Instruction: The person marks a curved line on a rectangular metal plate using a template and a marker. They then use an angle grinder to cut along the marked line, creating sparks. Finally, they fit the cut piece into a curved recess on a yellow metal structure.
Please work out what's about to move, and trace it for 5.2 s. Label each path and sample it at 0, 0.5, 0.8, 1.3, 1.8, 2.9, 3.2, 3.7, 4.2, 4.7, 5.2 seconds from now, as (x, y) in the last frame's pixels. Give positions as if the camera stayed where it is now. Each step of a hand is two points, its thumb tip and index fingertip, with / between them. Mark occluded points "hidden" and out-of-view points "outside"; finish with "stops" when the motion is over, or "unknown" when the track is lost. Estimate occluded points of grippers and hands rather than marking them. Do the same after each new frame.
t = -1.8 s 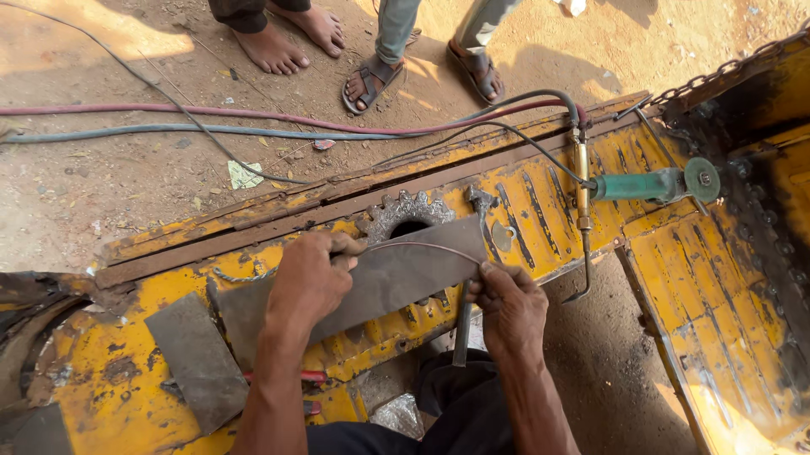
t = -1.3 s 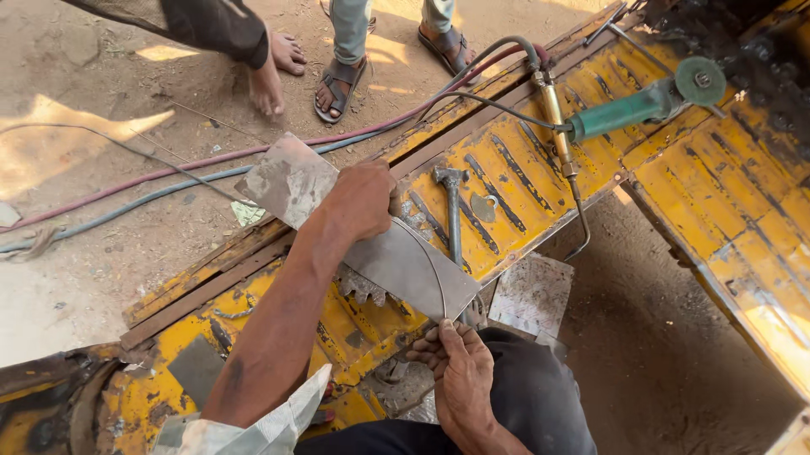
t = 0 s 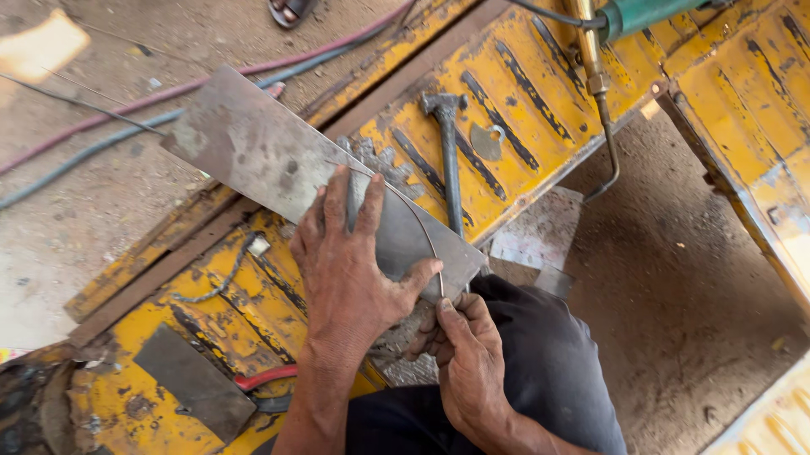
long rectangular steel plate: (323, 183) (312, 172) (310, 172) (316, 178) (320, 191) (318, 195) (320, 184) (310, 180) (299, 183) (304, 193) (301, 200)
curved wire template: (410, 209) (412, 205) (413, 204) (411, 207) (406, 209) (402, 206) (404, 209) (404, 209) (405, 219) (404, 227) (397, 224)
small flat metal scribing piece: (486, 142) (486, 142) (486, 142) (486, 142) (486, 142) (486, 142) (486, 142) (486, 142) (486, 142) (474, 137) (433, 188)
left hand: (438, 266)/(374, 177) (439, 265)/(377, 178) (438, 265)/(375, 177) (435, 275)/(368, 175) (434, 277)/(360, 177) (432, 289)/(358, 177) (435, 289)/(365, 180) (428, 296)/(374, 174) (427, 303)/(371, 182) (429, 306)/(370, 186) (425, 309)/(364, 192)
right hand: (448, 302)/(440, 307) (440, 319)/(458, 291) (443, 311)/(460, 285) (438, 313)/(450, 288) (437, 314)/(450, 287) (436, 314)/(449, 286) (436, 315)/(448, 287) (431, 310)/(438, 282) (504, 199)/(510, 184) (476, 147)/(494, 131) (428, 204)/(427, 197)

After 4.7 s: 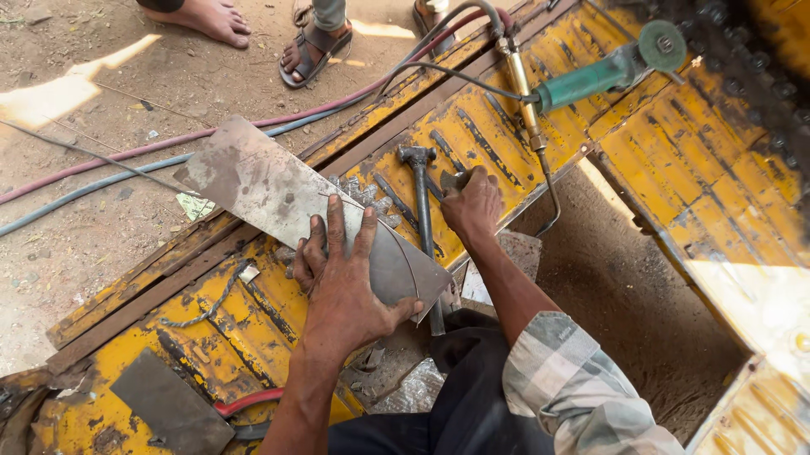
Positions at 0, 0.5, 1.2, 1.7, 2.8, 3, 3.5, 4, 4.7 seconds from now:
small flat metal scribing piece: (452, 182) (408, 227) (391, 237) (391, 237) (422, 311) (424, 309) (450, 333) (403, 233) (392, 235)
right hand: (454, 188)/(468, 176) (416, 225)/(415, 221) (406, 228)/(412, 232) (403, 227)/(410, 231) (436, 302)/(445, 296) (436, 299)/(443, 291) (453, 321)/(446, 319) (409, 228)/(419, 223) (408, 232)/(418, 226)

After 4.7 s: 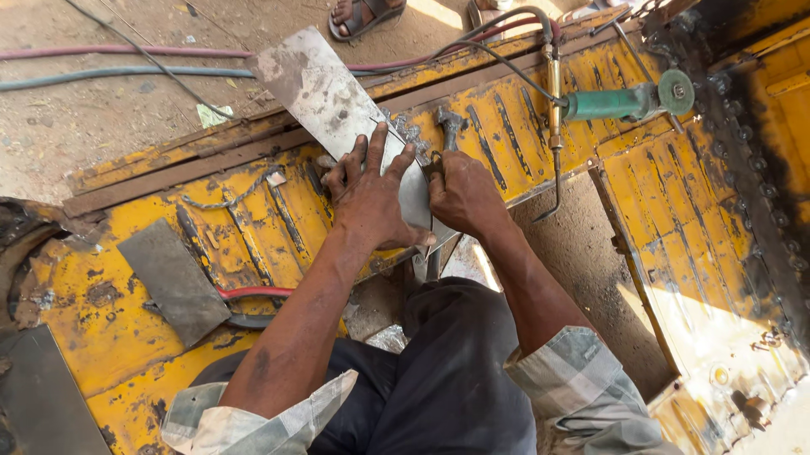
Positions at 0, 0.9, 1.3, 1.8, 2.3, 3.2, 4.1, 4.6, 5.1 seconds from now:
small flat metal scribing piece: (433, 168) (430, 289) (389, 110) (382, 112) (380, 114) (399, 134) (379, 115) (396, 131) (444, 128)
right hand: (439, 177)/(446, 177) (435, 295)/(438, 286) (404, 115)/(402, 107) (387, 118)/(388, 113) (386, 120)/(388, 109) (407, 151)/(411, 138) (379, 120)/(382, 115) (406, 140)/(408, 140) (451, 141)/(443, 108)

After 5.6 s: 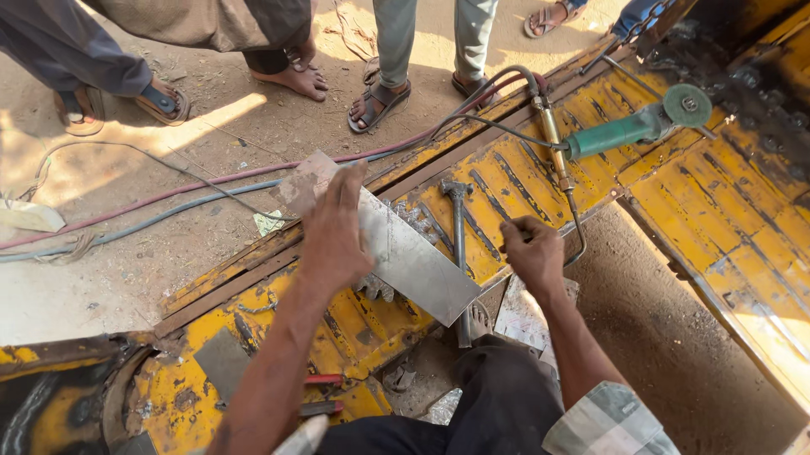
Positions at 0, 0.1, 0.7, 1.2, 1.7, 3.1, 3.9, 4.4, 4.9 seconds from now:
long rectangular steel plate: (383, 243) (382, 245) (348, 229) (385, 232) (382, 234) (348, 236) (343, 251) stops
small flat metal scribing piece: (521, 235) (525, 232) (510, 223) (498, 216) stops
green angle grinder: (635, 128) (635, 128) (635, 128) (628, 116) (682, 121) (460, 311) (462, 304) (455, 308) (455, 306)
left hand: (374, 229)/(362, 140) (336, 267)/(368, 171) (316, 267)/(312, 185) (382, 286)/(332, 210) (388, 289)/(329, 226) (316, 255)/(302, 233) (312, 261)/(300, 241) stops
right hand: (504, 226)/(504, 229) (514, 225)/(514, 226) (514, 220)/(520, 202) (587, 101)/(592, 111) (630, 129)/(678, 100) (440, 309)/(432, 296) (429, 316)/(430, 289) (421, 327)/(426, 302) (422, 327)/(429, 299)

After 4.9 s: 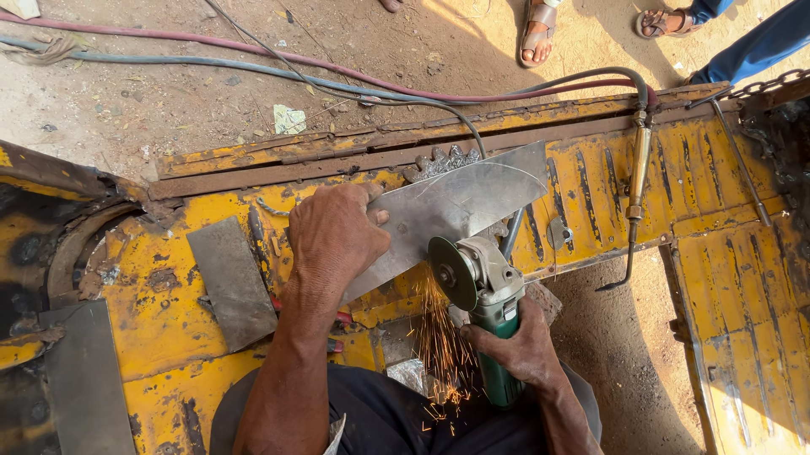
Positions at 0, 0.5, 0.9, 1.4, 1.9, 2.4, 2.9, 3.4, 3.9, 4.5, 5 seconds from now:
long rectangular steel plate: (424, 220) (419, 219) (417, 213) (415, 213) (411, 213) (408, 217) (416, 229) (434, 216) (431, 179) (413, 167) (423, 169)
green angle grinder: (491, 313) (488, 307) (488, 298) (493, 285) (485, 267) (487, 261) (486, 251) (616, 254) (584, 216) (567, 226) (573, 236)
left hand: (385, 222)/(376, 197) (386, 219)/(379, 198) (384, 217)/(378, 201) (383, 216)/(379, 206) (378, 219)/(377, 204) (379, 222)/(380, 206) (386, 222)/(382, 212) (381, 217)/(366, 205) (383, 194)/(360, 190) (367, 186)/(344, 183) (378, 188)/(355, 189)
right hand: (468, 333)/(479, 303) (464, 325)/(480, 299) (459, 313)/(478, 290) (456, 299)/(480, 280) (451, 287)/(480, 265) (450, 279)/(476, 257) (452, 267)/(475, 246) (649, 255)/(615, 235) (611, 204)/(586, 195) (545, 232)/(570, 255) (544, 243)/(599, 257)

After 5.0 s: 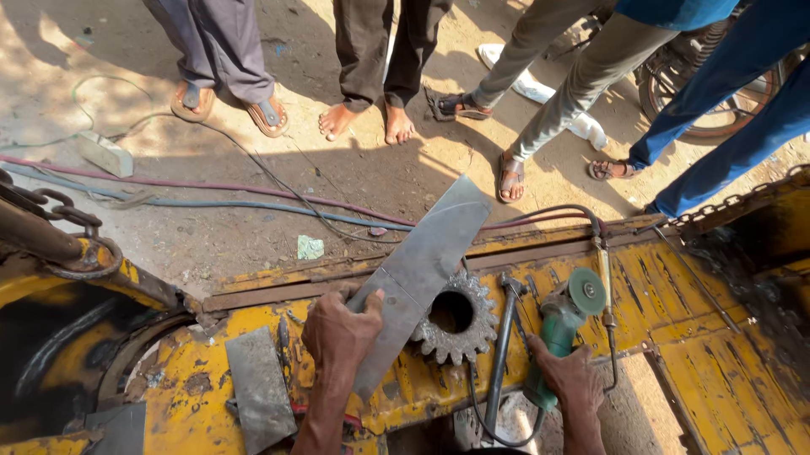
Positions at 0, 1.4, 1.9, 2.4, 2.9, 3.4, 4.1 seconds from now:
long rectangular steel plate: (415, 278) (480, 258) (577, 266) (485, 308) (452, 296) (446, 290) (433, 283)
short stained steel offcut: hidden (425, 335) (384, 360) (359, 354) (333, 355) stops
green angle grinder: (561, 335) (574, 328) (574, 328) (574, 328) (574, 328) (611, 331) (571, 398)
left hand: (379, 294)/(360, 296) (436, 316)/(428, 320) (391, 325)/(368, 313) (395, 320)/(382, 297) (440, 309)/(428, 299) (434, 304)/(426, 297) (423, 299)/(419, 304)

